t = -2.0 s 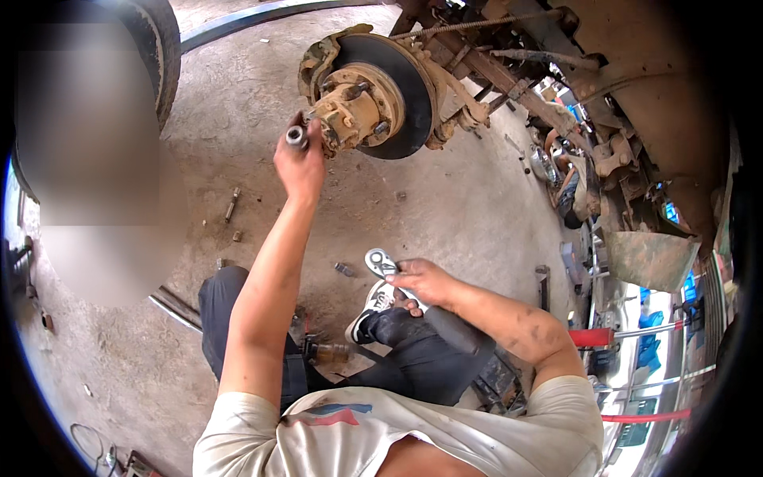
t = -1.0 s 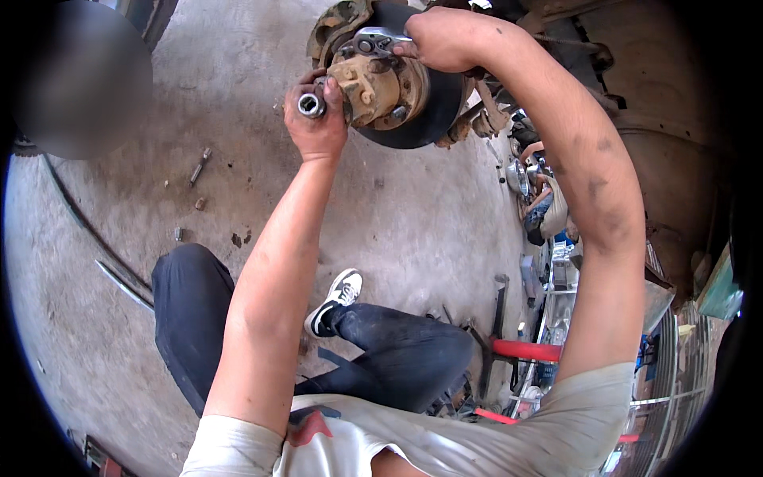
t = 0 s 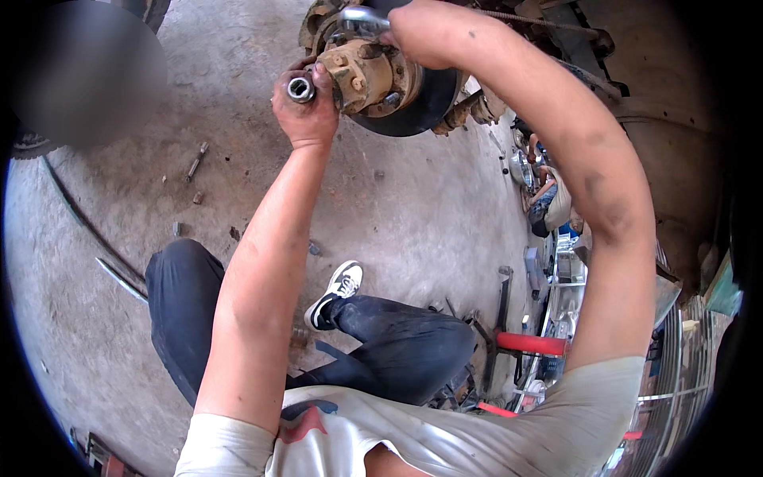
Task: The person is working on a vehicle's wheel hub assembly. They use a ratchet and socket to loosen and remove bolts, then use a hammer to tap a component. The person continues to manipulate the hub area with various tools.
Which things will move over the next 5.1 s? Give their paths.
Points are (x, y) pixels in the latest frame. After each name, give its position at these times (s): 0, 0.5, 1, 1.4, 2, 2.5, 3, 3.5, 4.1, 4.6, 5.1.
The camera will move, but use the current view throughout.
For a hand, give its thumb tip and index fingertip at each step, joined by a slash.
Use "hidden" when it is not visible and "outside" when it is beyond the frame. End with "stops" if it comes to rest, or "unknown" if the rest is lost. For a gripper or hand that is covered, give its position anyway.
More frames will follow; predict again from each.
ratchet wrench with black grip: (399, 29) (402, 9) hidden hidden hidden hidden (389, 56) (411, 35) (443, 29) (380, 240) (340, 256)
chrome deep socket: (300, 89) (307, 93) (311, 94) (302, 90) (309, 91) (299, 86) (304, 84) (312, 87) (301, 85) (287, 74) (323, 50)
left hand: (322, 65)/(313, 70) (326, 66)/(316, 71) (331, 70)/(323, 72) (325, 66)/(315, 68) (330, 70)/(321, 69) (321, 67)/(310, 65) (327, 67)/(312, 65) (329, 65)/(318, 64) (325, 67)/(315, 63) (331, 61)/(319, 54) (352, 53)/(343, 53)
right hand: (409, 44)/(414, 42) (403, 16)/(419, 16) outside (401, 11)/(404, 8) outside (384, 11)/(406, 7) (410, 78)/(403, 58) (434, 34)/(438, 23) (405, 24)/(429, 31) (379, 229)/(368, 247) (335, 249)/(334, 266)

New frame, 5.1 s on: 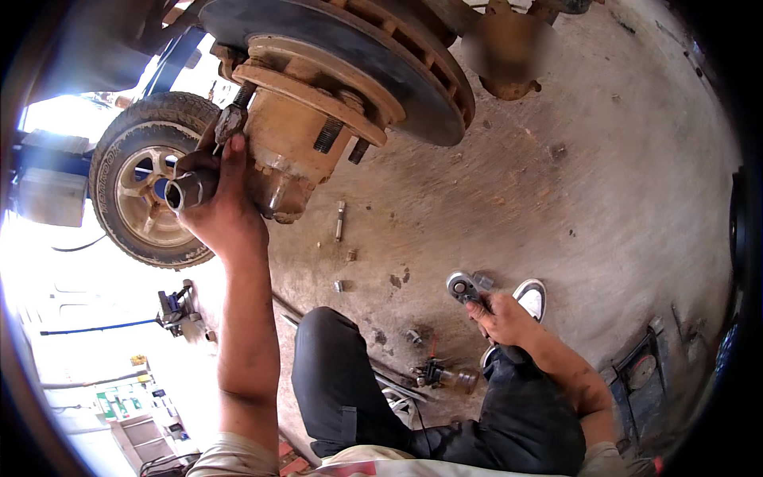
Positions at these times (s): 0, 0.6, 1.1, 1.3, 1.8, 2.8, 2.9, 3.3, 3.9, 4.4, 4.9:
ratchet wrench with black grip: (479, 310) (473, 302) (470, 294) (397, 310) (339, 424) (374, 405) (376, 406) (371, 407) (326, 278) (283, 200) (277, 186)
chrome deep socket: (191, 191) (197, 192) (210, 198) (209, 186) (206, 168) (225, 153) (228, 145) (245, 127) (242, 135) stops
left hand: (232, 139)/(229, 147) (242, 140)/(233, 156) (234, 145)/(242, 166) (222, 150)/(247, 154) (227, 150)/(241, 137) (247, 141)/(250, 132) (249, 134)/(259, 134) (268, 117)/(265, 119) (232, 239)/(288, 214) (226, 195)/(249, 164) (234, 184)/(253, 147)
right hand: (466, 306)/(475, 321) (467, 301)/(468, 315) (447, 307)/(470, 292) (363, 329)/(400, 305) (319, 431)/(343, 415) (347, 428)/(366, 412) (349, 430)/(366, 414) (341, 425)/(360, 408) (298, 289)/(332, 278) (282, 220)/(298, 211) (267, 214)/(301, 205)

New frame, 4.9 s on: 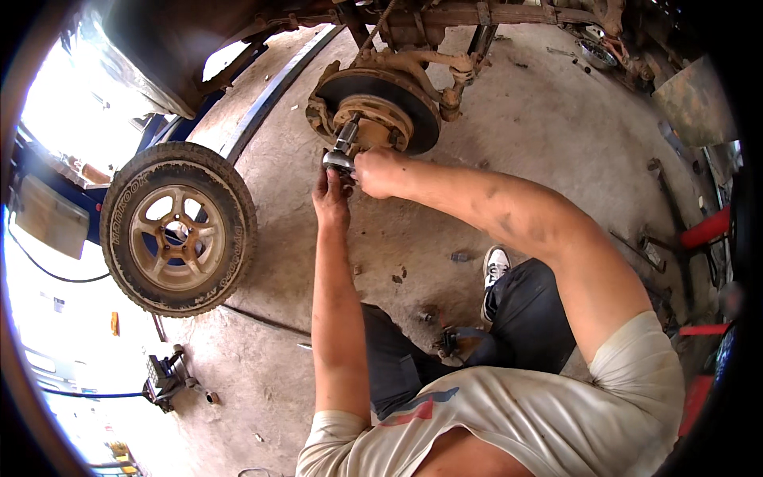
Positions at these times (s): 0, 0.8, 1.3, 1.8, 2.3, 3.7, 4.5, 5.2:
ratchet wrench with black grip: (355, 169) (388, 178) (341, 128) (389, 181) (358, 160) (296, 153) (247, 155) (255, 152)
chrome deep socket: (346, 137) (345, 136) (347, 136) (350, 136) (348, 129) hidden (327, 145) (329, 145)
left hand: (330, 168)/(330, 156) (331, 162)/(334, 158) (331, 168)/(326, 156) (332, 165)/(329, 154) (324, 174)/(337, 157) (328, 188)/(342, 171) (326, 190)/(336, 172) (330, 181)/(340, 165)
right hand: (355, 180)/(370, 177) (405, 199)/(411, 175) (357, 137)/(365, 133) (412, 199)/(411, 171) (382, 188)/(369, 143) (295, 145)/(303, 120) (273, 159)/(274, 147) (270, 165)/(270, 166)

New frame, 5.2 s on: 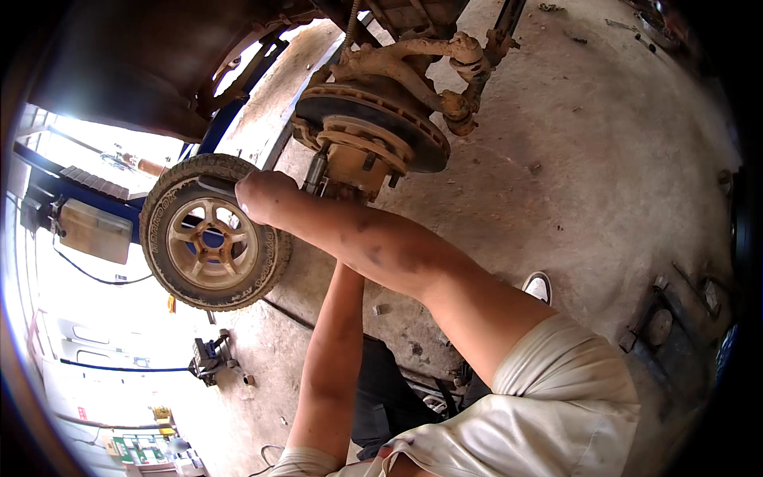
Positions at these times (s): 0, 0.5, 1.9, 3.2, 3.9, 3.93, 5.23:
ratchet wrench with black grip: (238, 190) (231, 205) (196, 305) (210, 300) (230, 366) (234, 371) (267, 417)
chrome deep socket: (316, 173) (307, 186) (295, 245) (311, 240) (345, 294) (345, 299) (364, 327)
hex lug nut: hidden hidden (314, 162) (314, 161) (299, 219) (299, 224) (301, 274)
left hand: (327, 209)/(341, 188) (321, 199)/(335, 181) (316, 163)/(308, 167) (314, 157)/(310, 174) (277, 236)/(323, 215) (275, 240)/(325, 219) (291, 236)/(316, 294)
right hand: (253, 203)/(256, 202) (245, 217)/(250, 215) (236, 314)/(236, 304) (254, 311)/(249, 300) (272, 365)/(268, 352) (278, 372)/(270, 357) (330, 412)/(309, 396)

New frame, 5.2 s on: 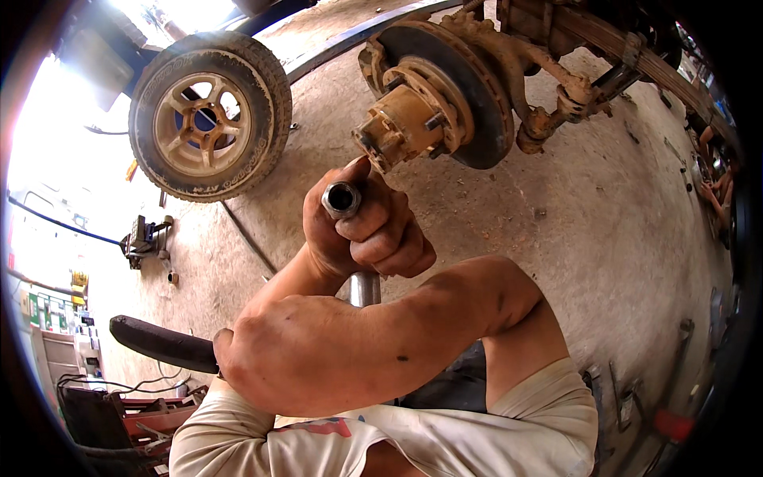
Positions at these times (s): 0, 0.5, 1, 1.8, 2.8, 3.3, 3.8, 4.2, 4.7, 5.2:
ratchet wrench with black grip: (209, 355) (218, 353) (225, 357) (227, 353) (225, 347) (227, 346) (228, 349) (286, 319) (317, 340) (347, 358)
chrome deep socket: (365, 289) (373, 291) (373, 293) (370, 288) (361, 286) (361, 287) (332, 285) (305, 255) (349, 292) (395, 329)
hex lug nut: (341, 199) (349, 189) (358, 180) (353, 195) (336, 186) (324, 200) (291, 218) (206, 257) (187, 312) (179, 327)
left hand: (359, 149)/(340, 231) (363, 145)/(347, 225) (359, 158)/(343, 224) (317, 152)/(347, 223) (319, 156)/(337, 219) (316, 174)/(336, 224) (278, 194)/(303, 233) (200, 247)/(216, 267) (177, 301)/(196, 318) (159, 307)/(195, 336)
right hand: (287, 373)/(268, 346) (289, 371)/(276, 351) (287, 370)/(279, 351) (282, 368)/(274, 347) (277, 362)/(270, 345) (278, 361)/(271, 344) (265, 352)/(259, 336) (295, 323)/(305, 307) (359, 304)/(370, 296) (365, 342)/(383, 335)

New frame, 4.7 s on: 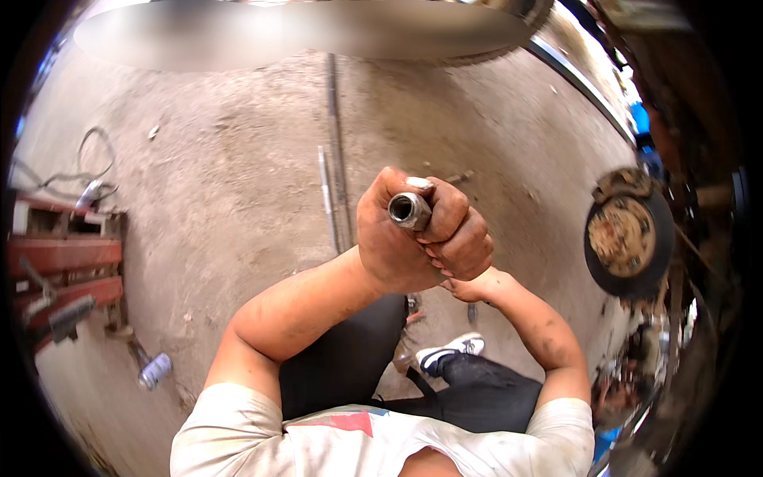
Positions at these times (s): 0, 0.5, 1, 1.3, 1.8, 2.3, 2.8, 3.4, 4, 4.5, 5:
ratchet wrench with black grip: (471, 329) (463, 351) (455, 369) stops
chrome deep socket: (538, 311) (527, 351) (516, 382) (518, 375) stops
hex lug nut: (409, 211) (605, 345) (608, 318) (593, 325) (573, 311) (576, 309) (582, 307) (583, 311) (580, 322) (581, 318) (579, 336)
left hand: (419, 178)/(417, 238) (638, 319)/(587, 356) (616, 293)/(591, 338) (601, 291)/(578, 341) (588, 279)/(558, 327) (595, 284)/(559, 329) (594, 287)/(565, 331) (595, 287)/(564, 334) (597, 287)/(564, 337) (593, 283)/(563, 334) (595, 287)/(569, 342)
right hand: (440, 280)/(447, 277) (476, 341)/(485, 340) (458, 385)/(467, 380) (462, 383)/(469, 378) (457, 380)/(460, 373) (455, 375)/(459, 370) (457, 380)/(462, 374) (462, 383)/(469, 378) stops

